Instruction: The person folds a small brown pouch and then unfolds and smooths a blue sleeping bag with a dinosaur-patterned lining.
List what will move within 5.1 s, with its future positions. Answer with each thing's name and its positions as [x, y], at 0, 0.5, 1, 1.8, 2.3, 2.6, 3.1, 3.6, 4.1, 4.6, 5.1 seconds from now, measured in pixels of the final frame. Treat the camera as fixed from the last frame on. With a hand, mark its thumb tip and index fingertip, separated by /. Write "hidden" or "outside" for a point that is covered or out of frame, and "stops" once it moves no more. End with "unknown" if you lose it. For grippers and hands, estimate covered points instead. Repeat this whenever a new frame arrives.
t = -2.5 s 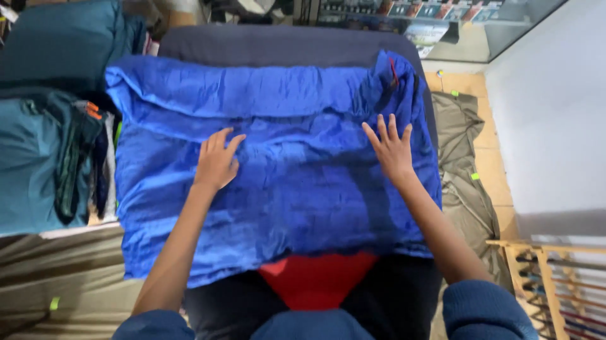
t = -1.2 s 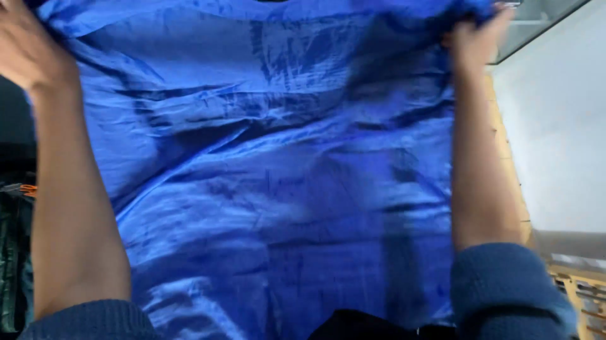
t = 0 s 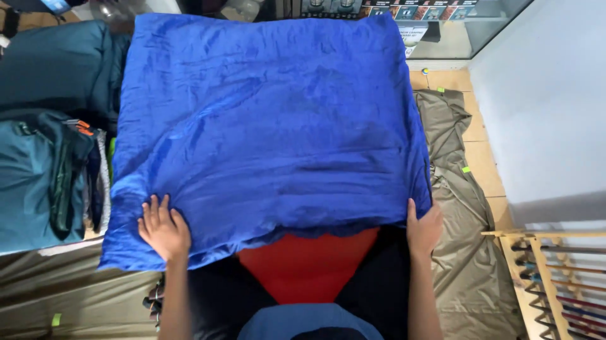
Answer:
blue sleeping bag: [270, 132] [268, 138] [265, 140] [261, 136] [261, 138] [265, 139] [267, 141] [263, 143] [267, 129] [263, 123] [270, 114]
left hand: [174, 209]/[167, 195] [175, 218]/[170, 203] [178, 221]/[170, 207] [315, 220]/[313, 191] [279, 178]/[279, 168] [137, 172]/[138, 176] [119, 230]/[82, 250] [340, 173]/[349, 153] [349, 170]/[359, 150] [355, 124]/[363, 106] [368, 133]/[383, 121]
right hand: [411, 199]/[432, 197] [382, 181]/[399, 180] [234, 224]/[227, 215] [399, 199]/[408, 187] [399, 198]/[408, 187] [401, 200]/[410, 189] [401, 202]/[409, 191] [401, 201]/[408, 193] [376, 144]/[376, 129] [387, 138]/[391, 123] [383, 131]/[389, 116]

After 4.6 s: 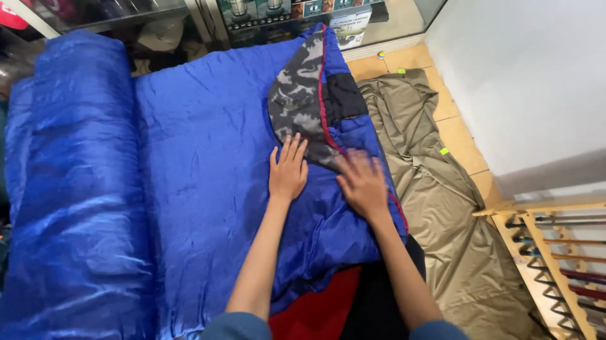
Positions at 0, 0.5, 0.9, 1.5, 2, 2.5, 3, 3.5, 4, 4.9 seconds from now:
blue sleeping bag: [194, 194] [200, 180] [215, 166] [207, 182] [219, 190] [209, 207] [207, 203] [203, 226] [205, 200] [201, 214]
left hand: [306, 163]/[309, 141] [323, 170]/[337, 152] [260, 90]/[241, 79] [247, 163]/[242, 145] [269, 237]/[263, 215] [276, 261]/[272, 242] [297, 265]/[290, 250] [303, 265]/[302, 249] [290, 269]/[284, 247] [325, 250]/[323, 233]
right hand: [345, 174]/[346, 156] [339, 166]/[342, 147] [338, 165]/[341, 145] [333, 170]/[346, 151] [448, 171]/[448, 169] [356, 189]/[360, 170] [394, 234]/[411, 221] [383, 241]/[395, 226] [371, 170]/[378, 151] [337, 238]/[340, 226]

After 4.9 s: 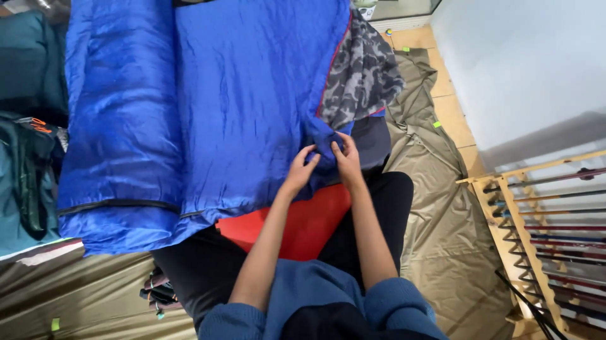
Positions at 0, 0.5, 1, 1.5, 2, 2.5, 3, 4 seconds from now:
left hand: [320, 155]/[319, 145] [319, 159]/[322, 151] [307, 161]/[317, 155] [304, 161]/[313, 151] [329, 144]/[332, 141] [311, 145]/[316, 142] [349, 157]/[347, 155] [338, 159]/[341, 159]
right hand: [331, 143]/[334, 134] [332, 155]/[335, 152] [363, 151]/[354, 153] [363, 148]/[352, 145] [355, 149]/[351, 144] [351, 160]/[353, 135] [356, 159]/[353, 148] [363, 158]/[357, 146]

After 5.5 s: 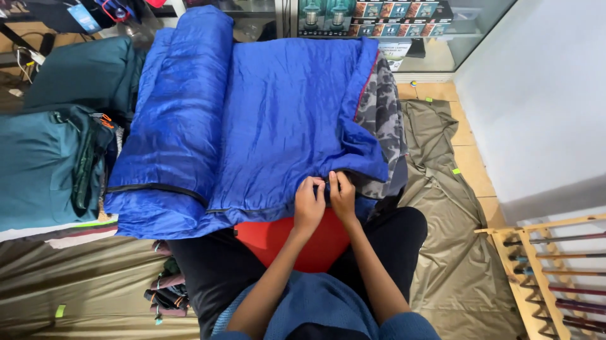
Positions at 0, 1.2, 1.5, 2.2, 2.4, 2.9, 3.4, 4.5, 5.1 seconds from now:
blue sleeping bag: [263, 127] [250, 136] [246, 135] [244, 138] [244, 135] [251, 136] [261, 126] [262, 136] [259, 139]
left hand: [323, 183]/[321, 186] [241, 194]/[240, 196] [241, 194]/[240, 197] [241, 193]/[242, 195] [223, 199]/[224, 201] [205, 206]/[165, 208] [178, 70]/[164, 64] [222, 209]/[203, 204] [182, 194]/[180, 193]
right hand: [332, 174]/[328, 182] [314, 179]/[311, 189] [269, 201]/[269, 180] [247, 180]/[250, 185] [253, 174]/[256, 178] [268, 178]/[270, 181] [267, 181]/[269, 187] [275, 172]/[272, 180] [273, 175]/[274, 187]

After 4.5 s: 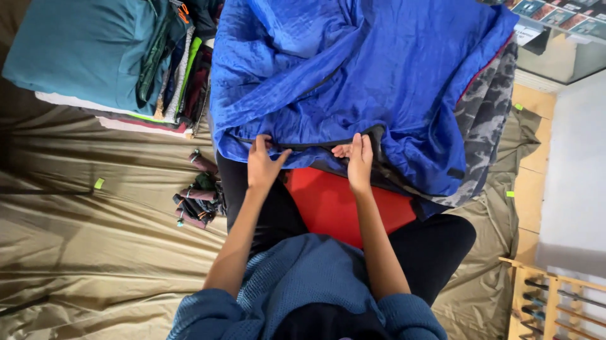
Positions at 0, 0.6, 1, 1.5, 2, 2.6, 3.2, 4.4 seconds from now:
blue sleeping bag: [358, 90] [357, 92] [357, 89] [360, 89] [362, 82] [355, 77] [357, 78] [355, 82]
left hand: [286, 152]/[270, 140] [255, 123]/[254, 122] [225, 121]/[224, 119] [237, 129]/[232, 109] [243, 126]/[253, 122] [235, 130]/[224, 122] [253, 127]/[237, 122] [245, 121]/[248, 111]
right hand: [358, 135]/[350, 142] [356, 137]/[350, 150] [395, 132]/[384, 139] [290, 132]/[294, 114] [274, 55]/[283, 61] [242, 140]/[237, 122] [251, 119]/[253, 118] [327, 110]/[325, 111]

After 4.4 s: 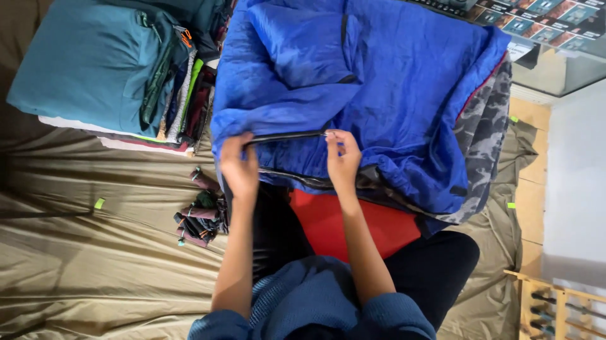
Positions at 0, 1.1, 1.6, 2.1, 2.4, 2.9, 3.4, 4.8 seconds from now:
left hand: [249, 147]/[253, 138] [279, 172]/[284, 154] [272, 162]/[270, 151] [302, 158]/[302, 150] [305, 155]/[302, 149] [273, 141]/[266, 140] [370, 182]/[376, 162] [376, 190]/[376, 183]
right hand: [331, 135]/[328, 136] [322, 133]/[310, 127] [474, 130]/[486, 125] [317, 161]/[331, 151] [324, 154]/[324, 156] [405, 169]/[401, 166] [396, 171]/[390, 171] [393, 178]/[383, 185]

